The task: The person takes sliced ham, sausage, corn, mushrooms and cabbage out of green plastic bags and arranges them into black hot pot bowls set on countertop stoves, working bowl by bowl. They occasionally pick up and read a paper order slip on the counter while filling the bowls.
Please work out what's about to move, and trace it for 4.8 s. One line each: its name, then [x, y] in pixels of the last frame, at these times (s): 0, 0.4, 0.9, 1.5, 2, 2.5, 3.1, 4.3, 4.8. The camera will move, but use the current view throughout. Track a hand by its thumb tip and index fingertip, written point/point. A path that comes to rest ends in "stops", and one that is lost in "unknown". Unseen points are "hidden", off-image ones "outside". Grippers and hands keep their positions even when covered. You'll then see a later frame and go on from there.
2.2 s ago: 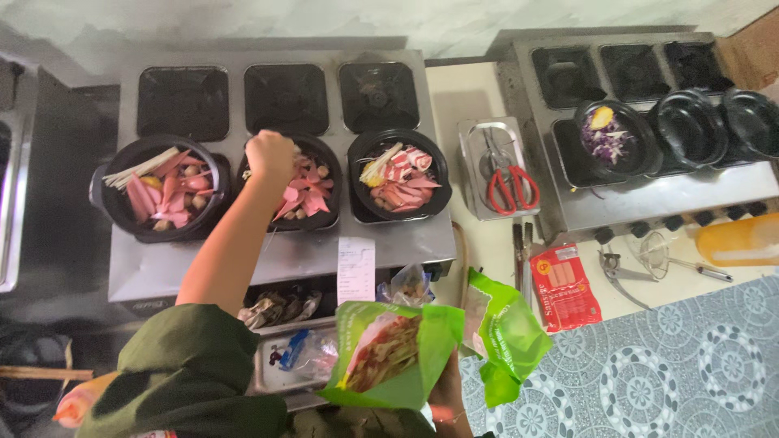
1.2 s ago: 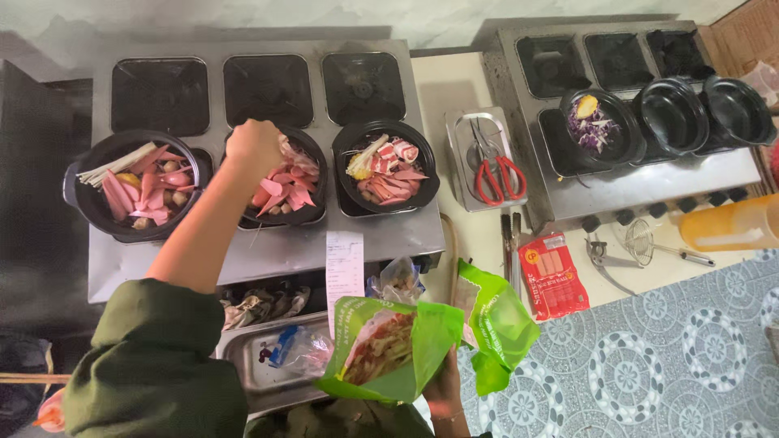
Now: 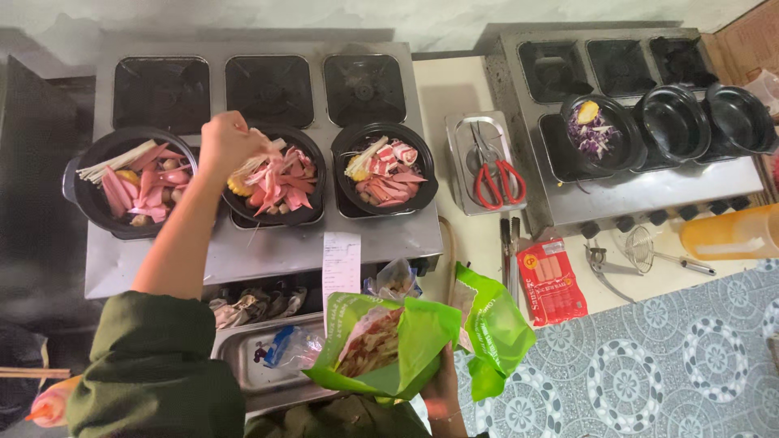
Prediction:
open green bag of sliced meat: [385, 347] [387, 351] [391, 351] hidden hidden [427, 266] [418, 245] [411, 286] [424, 292]
bunch of streaky meat slices: [268, 153] [304, 164] [281, 157] [255, 161] [269, 162] [287, 158] [292, 161] [289, 153] [288, 153]
left hand: [259, 138]/[252, 140] [305, 160]/[298, 153] [283, 147]/[271, 128] [234, 160]/[236, 153] [303, 160]/[301, 158] [284, 152]/[278, 152] [272, 155]/[270, 153] [275, 161]/[272, 155] [282, 168]/[280, 170]

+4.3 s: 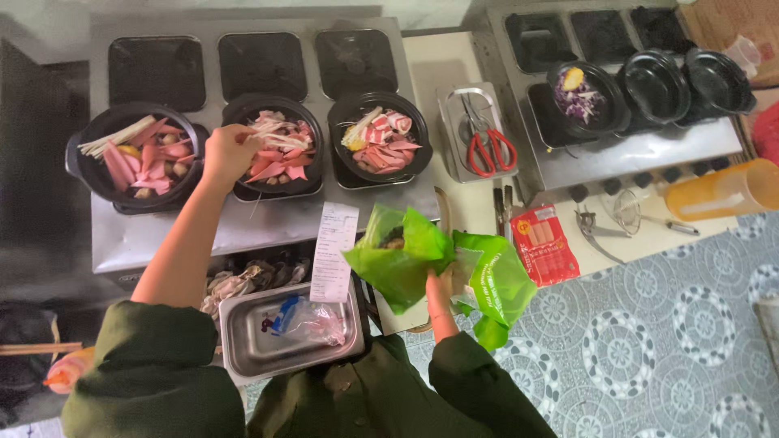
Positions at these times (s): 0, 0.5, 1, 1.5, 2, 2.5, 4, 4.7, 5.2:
open green bag of sliced meat: [398, 255] [409, 257] [409, 257] [409, 257] [409, 257] [409, 257] [409, 257] [425, 257] [445, 258]
red-handled scissors: [487, 141] [487, 141] [489, 140] [480, 142] [400, 205] [322, 175] [380, 174] [486, 240] [501, 150]
bunch of streaky meat slices: [273, 131] [272, 132] [275, 141] [270, 135] [294, 122] [291, 121] [313, 117] [327, 109] [327, 109]
left hand: [258, 140]/[255, 134] [266, 146]/[265, 149] [257, 149]/[260, 149] [259, 145]/[260, 147] [269, 118]/[275, 122] [285, 130]/[288, 139] [310, 138]/[316, 120] [386, 269]/[397, 269] [425, 250]/[417, 250]
right hand: [429, 261]/[455, 252] [455, 223]/[460, 206] [494, 160]/[496, 151] [477, 160]/[492, 134] [396, 203]/[391, 193] [311, 168]/[316, 179] [398, 152]/[355, 177] [480, 230]/[479, 234] [499, 151]/[508, 137]

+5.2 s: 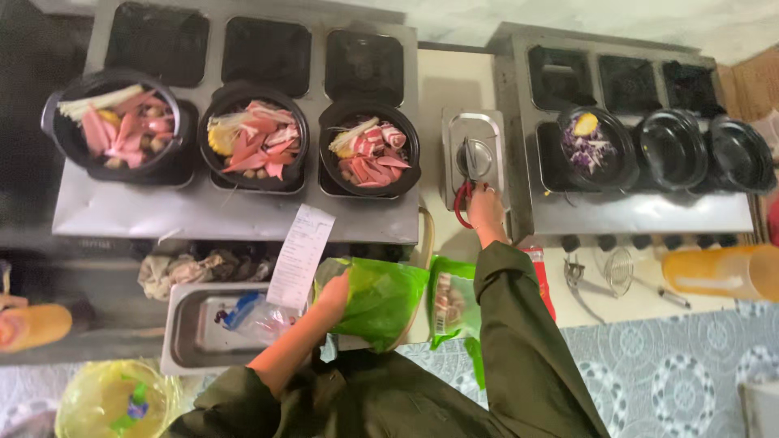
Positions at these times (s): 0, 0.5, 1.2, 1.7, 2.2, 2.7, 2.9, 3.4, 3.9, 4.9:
open green bag of sliced meat: [371, 301] [385, 291] [404, 313] [386, 295] [387, 289] [385, 295] stops
red-handled scissors: [467, 191] [493, 190] stops
left hand: [365, 281]/[359, 279] [376, 300]/[372, 291] [392, 302]/[390, 294] [373, 293]/[385, 271] [400, 291]/[413, 276] [398, 294]/[408, 285] [397, 296]/[407, 289] [365, 300]/[369, 297] [370, 312]/[400, 306] [341, 262]/[345, 260]
right hand: [466, 191]/[478, 178] [376, 332]/[361, 327] [435, 333]/[440, 304] [395, 317]/[418, 280] [402, 320]/[413, 295] [399, 319]/[417, 295] [400, 316]/[419, 294] [391, 311]/[423, 293] [392, 310]/[426, 290] [400, 314]/[426, 294]

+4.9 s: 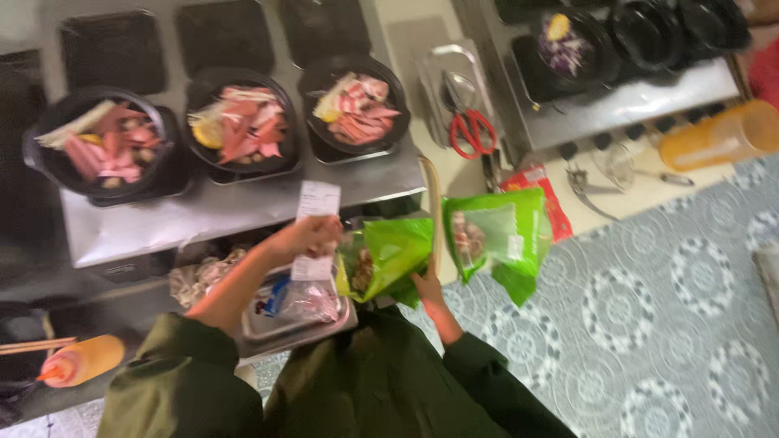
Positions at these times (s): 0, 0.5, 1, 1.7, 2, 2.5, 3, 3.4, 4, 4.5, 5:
open green bag of sliced meat: [386, 257] [389, 261] [390, 261] [395, 251] [400, 255] [396, 249] [401, 247] [399, 260] [398, 269] [386, 257] [386, 257]
bunch of streaky meat slices: [326, 237] [249, 95] [257, 94] stops
small clump of meat strips: hidden hidden hidden hidden hidden hidden hidden hidden [390, 242] [364, 227] [291, 143]
left hand: [336, 236]/[339, 234] [235, 90]/[240, 79] [298, 203]/[305, 205] [395, 254]/[395, 257] [410, 257]/[407, 257] [399, 258]/[397, 252] [389, 250]/[392, 240] [386, 254]/[390, 249] [389, 243]/[388, 242] [361, 224]/[359, 230] [289, 154]/[293, 149]
right hand: [410, 274]/[430, 248] [416, 274]/[436, 250] [417, 276]/[438, 250] [416, 264]/[433, 241] [421, 267]/[426, 244] [414, 267]/[411, 229] [380, 254]/[367, 249] [386, 248]/[388, 250] [403, 246]/[403, 246] [364, 229]/[361, 214] [299, 143]/[301, 137]

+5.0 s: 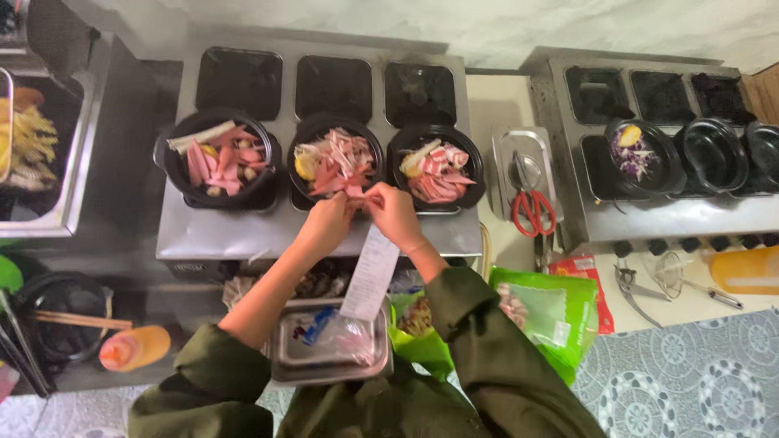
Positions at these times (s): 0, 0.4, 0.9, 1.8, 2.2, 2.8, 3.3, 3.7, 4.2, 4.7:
small clump of meat strips: [357, 198] [340, 161] [343, 161] [335, 151] [339, 151] [355, 154] [358, 148] [351, 154] [350, 155] [358, 151]
left hand: [352, 208]/[356, 204] [328, 144]/[327, 143] [335, 167]/[336, 145] [320, 134]/[317, 129] [322, 141]/[325, 138] [260, 253]/[264, 252] [273, 247]/[279, 247] [274, 255]/[279, 253] [288, 253]/[293, 251] [282, 255]/[286, 253]
right hand: [364, 200]/[367, 195] [357, 171]/[359, 155] [385, 196]/[382, 187] [392, 236]/[388, 228] [392, 220]/[386, 213] [357, 153]/[346, 145] [365, 146]/[357, 134] [352, 164]/[342, 154] [352, 191]/[342, 173] [366, 153]/[365, 147]

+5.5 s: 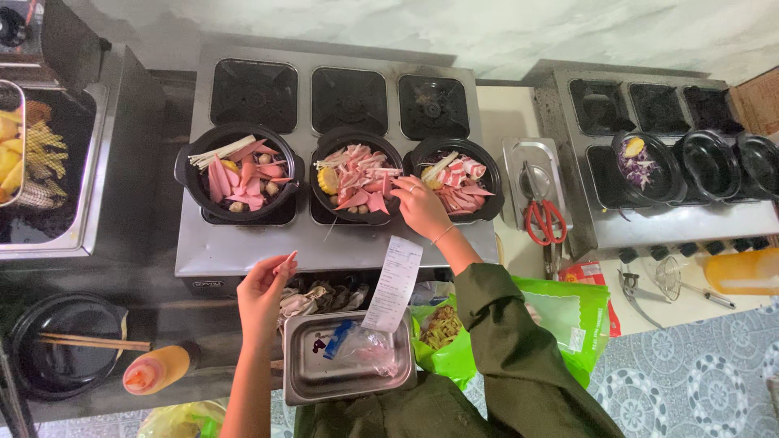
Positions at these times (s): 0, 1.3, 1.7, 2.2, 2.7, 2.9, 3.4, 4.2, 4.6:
open green bag of sliced meat: [443, 339] [454, 350] [496, 356] [495, 390] [536, 355] [497, 361] [489, 391] [546, 311] [536, 306]
white paper order slip: [392, 283] [392, 283] [392, 283] [392, 283] [392, 283] [392, 283] [392, 283] [389, 276] [481, 304]
left hand: [285, 265]/[288, 257] [423, 374]/[420, 351] [448, 362]/[455, 347] [477, 397]/[490, 388] [360, 370]/[358, 354] [312, 388]/[308, 374] [318, 354]/[308, 331] [382, 285]/[356, 272] [464, 311]/[443, 291]
right hand: [402, 201]/[393, 193] [470, 342]/[466, 338] [515, 397]/[519, 391] [478, 380]/[473, 364] [539, 359]/[536, 345] [501, 357]/[491, 339] [518, 392]/[493, 374] [564, 302]/[569, 296] [542, 293]/[549, 288]

